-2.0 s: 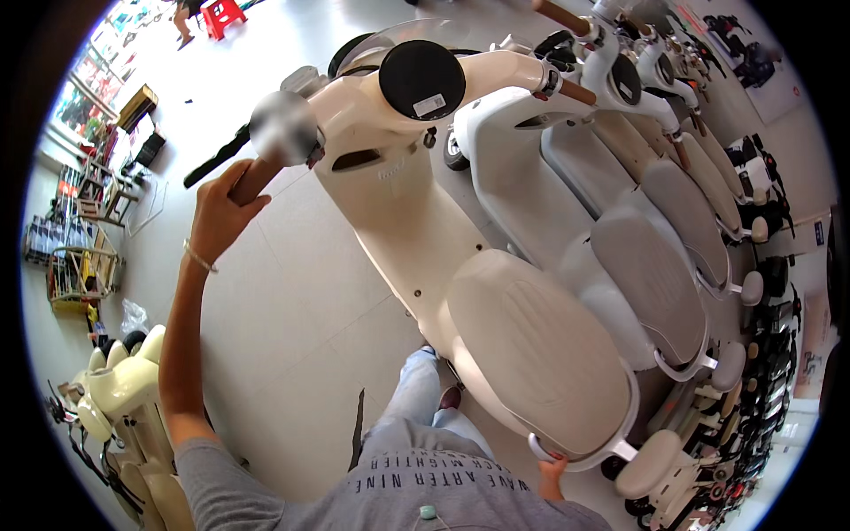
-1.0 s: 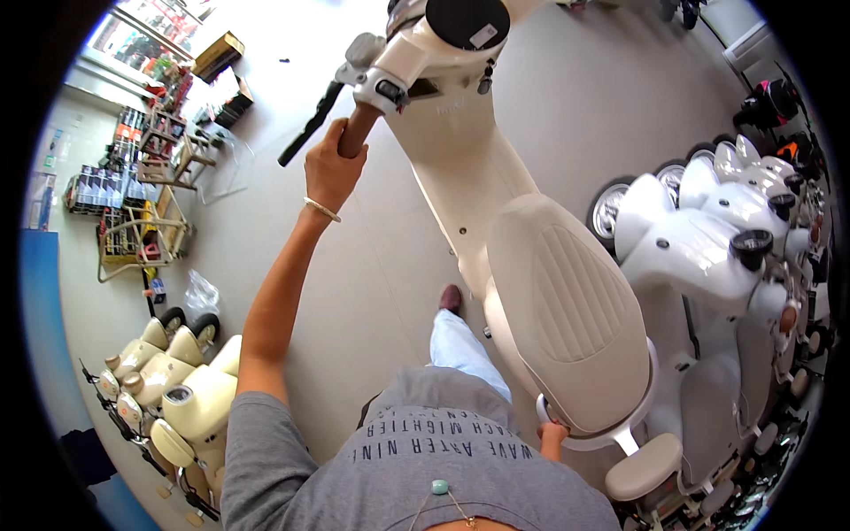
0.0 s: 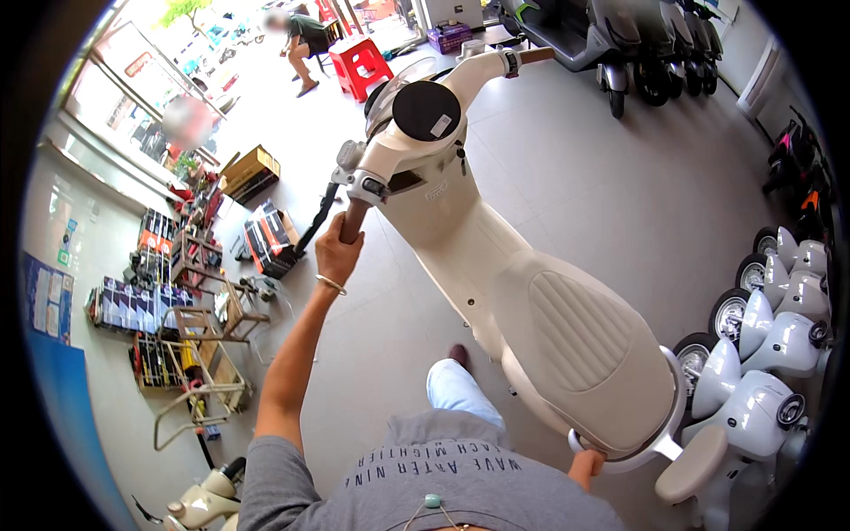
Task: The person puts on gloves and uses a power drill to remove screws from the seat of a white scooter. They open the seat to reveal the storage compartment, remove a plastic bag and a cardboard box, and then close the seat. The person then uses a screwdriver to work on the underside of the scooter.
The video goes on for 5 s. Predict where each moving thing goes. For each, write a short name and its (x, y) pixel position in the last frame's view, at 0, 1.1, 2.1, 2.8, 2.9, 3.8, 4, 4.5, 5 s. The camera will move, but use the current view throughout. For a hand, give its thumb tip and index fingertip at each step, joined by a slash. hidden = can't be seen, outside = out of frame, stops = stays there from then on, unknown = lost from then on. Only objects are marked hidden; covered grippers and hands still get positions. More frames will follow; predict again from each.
cream white scooter: (498, 265) (377, 114) (377, 103) (379, 106) (380, 107) (383, 120) (383, 125) (373, 103) (396, 154)
beige scooter seat: (584, 345) (447, 182) (443, 163) (444, 176) (444, 176) (449, 188) (449, 193) (440, 170) (466, 220)
left hand: (361, 232)/(347, 213) (286, 62)/(283, 57) (318, 52)/(299, 45) (305, 66)/(303, 49) (305, 66)/(306, 49) (303, 81)/(303, 77) (305, 84)/(304, 80) (295, 62)/(289, 58) (406, 109)/(407, 106)
right hand: (606, 447)/(597, 447) (469, 298)/(462, 296) (461, 271)/(454, 274) (469, 280)/(461, 284) (473, 282)/(466, 285) (468, 282)/(457, 287) (468, 287)/(457, 289) (452, 267)/(442, 266) (425, 274)/(424, 273)

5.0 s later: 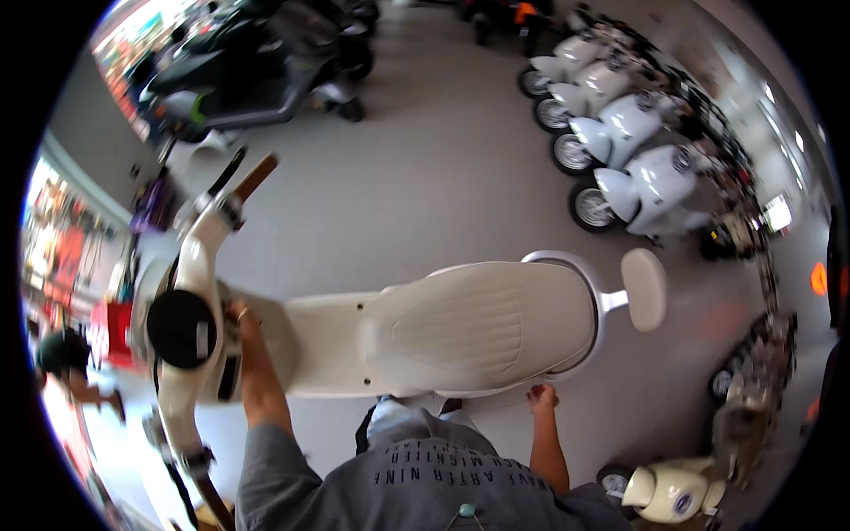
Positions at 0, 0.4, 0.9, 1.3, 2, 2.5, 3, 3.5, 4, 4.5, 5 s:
beige scooter seat: (478, 325) (466, 322) (474, 315) (288, 280) (236, 304) (242, 306) (251, 323) (252, 248) (284, 232) stops
left hand: (238, 313)/(231, 309) (222, 323)/(214, 311) (198, 302)/(203, 294) (226, 417)/(229, 327) (197, 398)/(156, 380) (211, 396)/(172, 383) (208, 393)/(176, 386) (294, 414)/(249, 422) outside outside outside
right hand: (541, 378)/(536, 380) (524, 367)/(514, 364) (527, 378)/(516, 373) (416, 439)/(394, 422) (508, 399)/(502, 402) (457, 401)/(453, 406) (438, 347)/(436, 350) (382, 363)/(380, 365) (353, 479)/(355, 478) outside outside

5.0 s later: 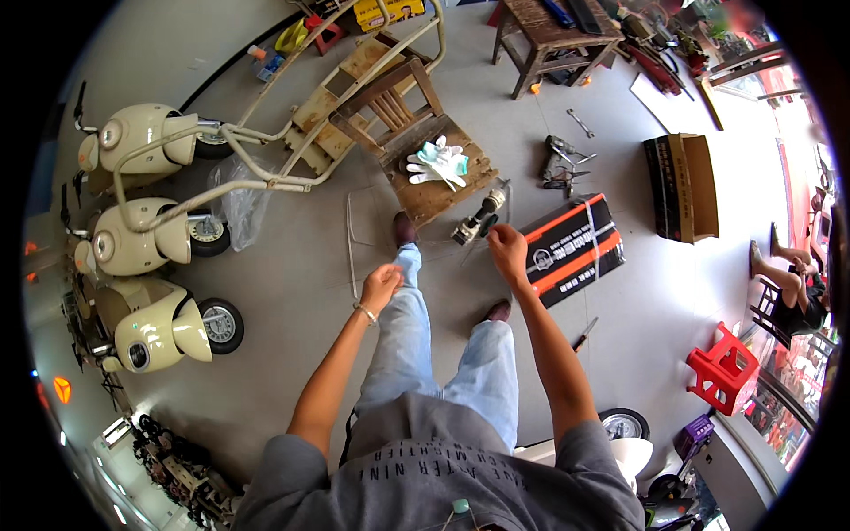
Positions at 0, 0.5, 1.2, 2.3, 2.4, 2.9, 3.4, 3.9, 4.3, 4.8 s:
white glove with green cuff: (442, 158) (454, 152) (454, 160) (586, 361) (589, 364) (575, 356) (566, 356) (541, 345) (525, 341) (568, 350)
white glove with green cuff: (433, 170) (433, 170) (394, 161) (505, 392) (504, 391) (585, 304) (563, 308) (561, 305) (571, 294) (573, 292)
left hand: (399, 273)/(402, 270) (412, 171)/(415, 175) (389, 152)/(392, 154) (557, 391)/(564, 377) (564, 383)/(569, 370) (580, 367)/(575, 364) (563, 342)/(557, 346) (547, 343)/(544, 328) (559, 340)/(552, 324) (572, 382)/(568, 367)
right hand: (492, 234)/(492, 232) (449, 169)/(450, 161) (469, 170)/(474, 172) (552, 391)/(578, 384) (554, 393)/(581, 386) (572, 382)/(564, 367) (545, 371)/(548, 370) (520, 372)/(539, 377) (494, 347)/(504, 338) (550, 337)/(554, 325)

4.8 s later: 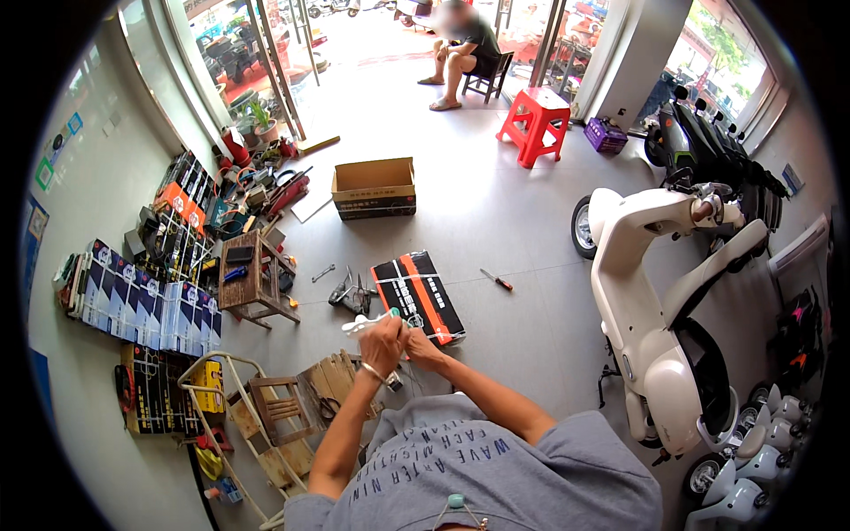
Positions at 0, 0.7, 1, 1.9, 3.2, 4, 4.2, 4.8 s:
white glove with green cuff: (398, 327) (421, 284) (437, 285) (430, 297) (426, 353) hidden hidden hidden
white glove with green cuff: (361, 325) (393, 271) (412, 320) (412, 327) (396, 363) (401, 361) (404, 366) (412, 316)
left hand: (407, 326)/(397, 330) (415, 308)/(401, 310) (446, 335)/(438, 337) (430, 340)/(419, 338) (381, 350)/(384, 351) (392, 349)/(396, 342) (390, 360)/(393, 353) (407, 329)/(413, 314)
right hand: (394, 338)/(390, 335) (428, 268)/(411, 266) (407, 279)/(411, 249) (418, 266)/(407, 270) (390, 343)/(390, 349) (396, 348)/(399, 362) (404, 342)/(409, 351) (412, 329)/(418, 331)

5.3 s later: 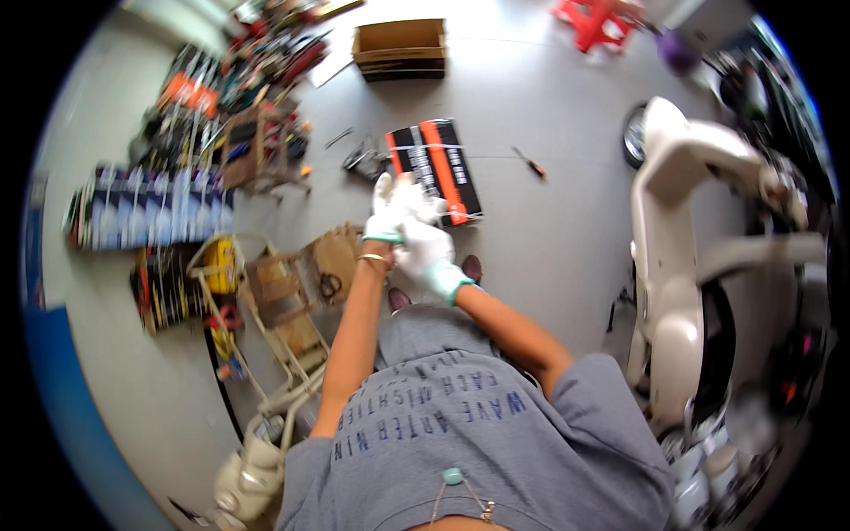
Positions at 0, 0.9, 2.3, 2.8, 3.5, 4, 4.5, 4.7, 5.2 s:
white glove with green cuff: (392, 210) (368, 278) hidden hidden hidden hidden hidden hidden hidden
cordless power drill: (377, 240) (377, 240) (390, 239) (376, 259) (562, 452) (635, 466) (693, 464) (698, 463) (695, 450)
left hand: (377, 190)/(390, 180) (380, 255)/(377, 260) (393, 232)/(373, 234) (384, 271)/(365, 251) (596, 380)/(596, 393) (667, 420)/(665, 425) (710, 433)/(708, 434) (711, 431)/(710, 434) (698, 421)/(693, 429)
right hand: (399, 241)/(403, 233) (381, 283)/(378, 277) (489, 280)/(488, 283) (392, 301)/(402, 274) (542, 467)/(562, 437) (616, 465)/(632, 452) (676, 462)/(679, 458) (683, 463)/(687, 460) (691, 451)/(687, 452)

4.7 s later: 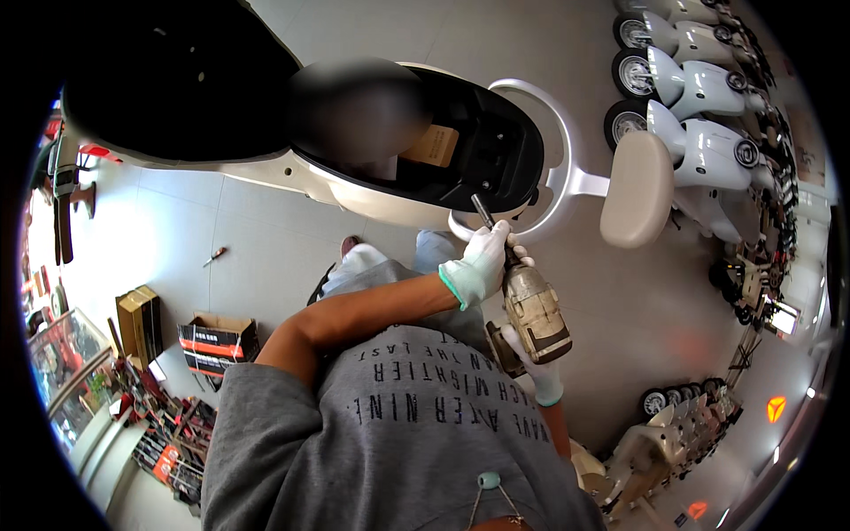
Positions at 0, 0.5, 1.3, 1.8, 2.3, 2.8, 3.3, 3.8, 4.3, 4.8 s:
cordless power drill: (531, 312) (548, 244) (539, 221) (546, 211) (554, 198) (567, 153) (548, 149) (557, 133) (566, 146) (546, 145)
clear plastic bag with papers: (372, 149) hidden hidden hidden hidden hidden hidden hidden hidden (369, 114)
left hand: (508, 223)/(507, 232) (511, 195)/(521, 207) (498, 195)/(512, 208) (487, 210)/(496, 214) (484, 194)/(490, 186) (492, 193)/(487, 195) (501, 194)/(493, 197) (505, 192)/(493, 199) (495, 195)/(494, 190) (362, 105)/(350, 98)
right hand: (510, 331)/(520, 309) (535, 261)/(547, 249) (533, 230)/(536, 216) (528, 234)/(532, 231) (543, 219)/(541, 215) (554, 168)/(551, 163) (536, 166)/(542, 163) (545, 152)/(547, 153) (555, 165)/(554, 161) (535, 176)/(535, 164)

